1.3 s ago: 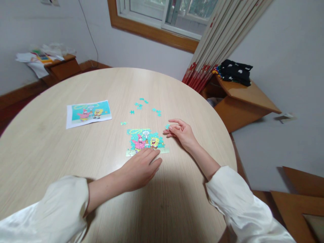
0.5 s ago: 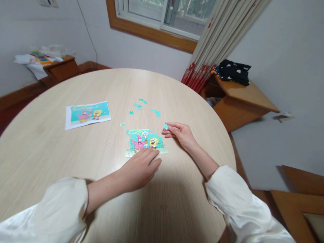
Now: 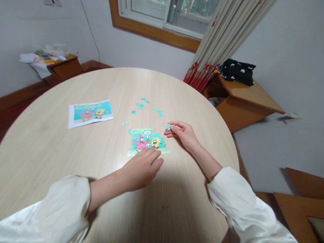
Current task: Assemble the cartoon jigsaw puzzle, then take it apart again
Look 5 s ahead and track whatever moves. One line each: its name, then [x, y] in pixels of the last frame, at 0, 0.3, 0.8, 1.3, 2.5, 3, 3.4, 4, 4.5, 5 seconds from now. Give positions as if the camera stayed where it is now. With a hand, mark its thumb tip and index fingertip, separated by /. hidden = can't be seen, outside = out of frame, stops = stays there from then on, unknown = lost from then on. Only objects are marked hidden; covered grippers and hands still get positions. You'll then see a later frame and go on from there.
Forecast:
turquoise jigsaw piece: [169, 127] [169, 128] [167, 129] [169, 127] [129, 134] [130, 136] [129, 137] [129, 137] [129, 142] [129, 142]
left hand: [158, 165]/[160, 165] [158, 165]/[159, 164] [158, 166]/[159, 165] [158, 165]/[159, 165] [128, 137]/[128, 137] [129, 137]/[129, 138] [129, 137]/[127, 139] [129, 137]/[127, 139] [130, 143]/[126, 146] [130, 143]/[125, 146]
right hand: [169, 126]/[168, 125] [169, 126]/[167, 122] [169, 127]/[169, 127] [169, 128]/[166, 124] [149, 142]/[144, 140] [149, 143]/[143, 142] stops

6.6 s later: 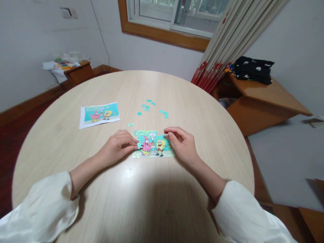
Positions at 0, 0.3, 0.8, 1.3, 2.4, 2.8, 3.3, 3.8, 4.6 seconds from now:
turquoise jigsaw piece: [139, 145] [149, 152] [169, 129] [168, 128] [163, 131] [165, 132] [169, 129] [165, 132] [171, 127]
left hand: [140, 147]/[137, 149] [148, 154]/[148, 156] [148, 145]/[150, 145] [149, 150]/[152, 140] [149, 152]/[154, 144] [148, 154]/[154, 145] [148, 154]/[154, 145] [148, 153]/[153, 145] [137, 138]/[142, 138]
right hand: [168, 133]/[162, 133] [149, 152]/[144, 146] [168, 128]/[167, 127] [168, 126]/[168, 126] [164, 131]/[161, 129] [167, 131]/[162, 130] [169, 129]/[166, 127] [165, 132]/[162, 130] [172, 127]/[169, 125]

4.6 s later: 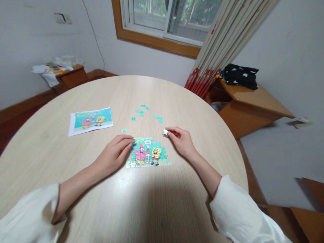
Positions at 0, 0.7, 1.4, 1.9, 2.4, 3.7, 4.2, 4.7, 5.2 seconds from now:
turquoise jigsaw piece: [165, 132] [162, 133] [161, 134] [162, 134] [149, 148] [170, 134] [165, 137] stops
green and yellow jigsaw piece: [125, 131] [125, 131] [124, 131] [126, 132] [142, 152] [129, 142] [126, 139] stops
left hand: [130, 145]/[136, 144] [123, 131]/[125, 131] [122, 131]/[124, 131] [124, 132]/[124, 132] [144, 149]/[140, 147] [130, 139]/[130, 140] [125, 137]/[126, 137] stops
right hand: [166, 132]/[164, 130] [164, 133]/[161, 131] [163, 134]/[160, 132] [162, 134]/[159, 131] [151, 147]/[145, 145] [172, 132]/[167, 131] [169, 137]/[163, 136] [171, 137]/[164, 138] [171, 137]/[164, 137]

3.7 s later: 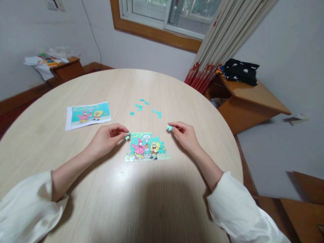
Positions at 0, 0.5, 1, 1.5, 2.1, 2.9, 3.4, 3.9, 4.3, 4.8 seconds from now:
green and yellow jigsaw piece: [128, 136] [124, 134] [125, 134] [123, 134] [122, 133] [121, 133] [121, 132] [141, 145] [142, 145] [153, 135]
left hand: [128, 134]/[128, 134] [124, 132]/[124, 131] [124, 132]/[125, 132] [123, 132]/[125, 132] [121, 132]/[124, 132] [117, 128]/[121, 128] [122, 134]/[121, 133] [143, 146]/[140, 146] [144, 145]/[142, 144] [149, 157]/[153, 148]
right hand: [171, 127]/[166, 126] [167, 132]/[161, 131] [170, 132]/[163, 133] [170, 132]/[163, 132] [169, 133]/[163, 133] [169, 133]/[163, 132] [169, 131]/[164, 131] [144, 145]/[141, 147] [145, 144]/[142, 145] [154, 135]/[152, 135]

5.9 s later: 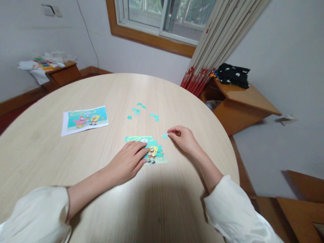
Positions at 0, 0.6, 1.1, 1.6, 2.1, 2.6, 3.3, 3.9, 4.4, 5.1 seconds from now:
turquoise jigsaw piece: [165, 136] [165, 137] [161, 136] [157, 137] stops
left hand: [146, 159]/[150, 151] [154, 156]/[153, 146] [153, 158]/[152, 145] stops
right hand: [167, 133]/[166, 133] [165, 138]/[163, 135] [161, 138]/[159, 136] [157, 139]/[154, 137] [156, 139]/[153, 138] [163, 137]/[155, 140] [164, 134]/[156, 135] [163, 134]/[158, 135] [162, 137]/[154, 138] [162, 137]/[154, 139]

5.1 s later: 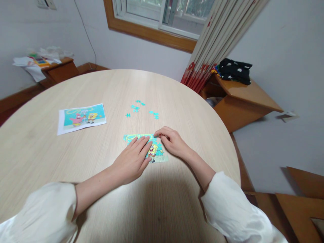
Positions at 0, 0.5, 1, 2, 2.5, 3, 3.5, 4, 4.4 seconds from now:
left hand: [151, 158]/[152, 144] [151, 158]/[152, 143] [151, 158]/[152, 143] [151, 157]/[152, 145] [150, 157]/[151, 145] [150, 156]/[153, 145] [149, 155]/[153, 145] [152, 157]/[153, 142] [145, 156]/[146, 144]
right hand: [162, 135]/[154, 137] [161, 137]/[152, 141] [161, 135]/[153, 137] [162, 133]/[155, 133] [162, 132]/[155, 133] [166, 130]/[159, 132] [166, 124]/[159, 122] [147, 116]/[139, 117] [142, 122]/[131, 118]

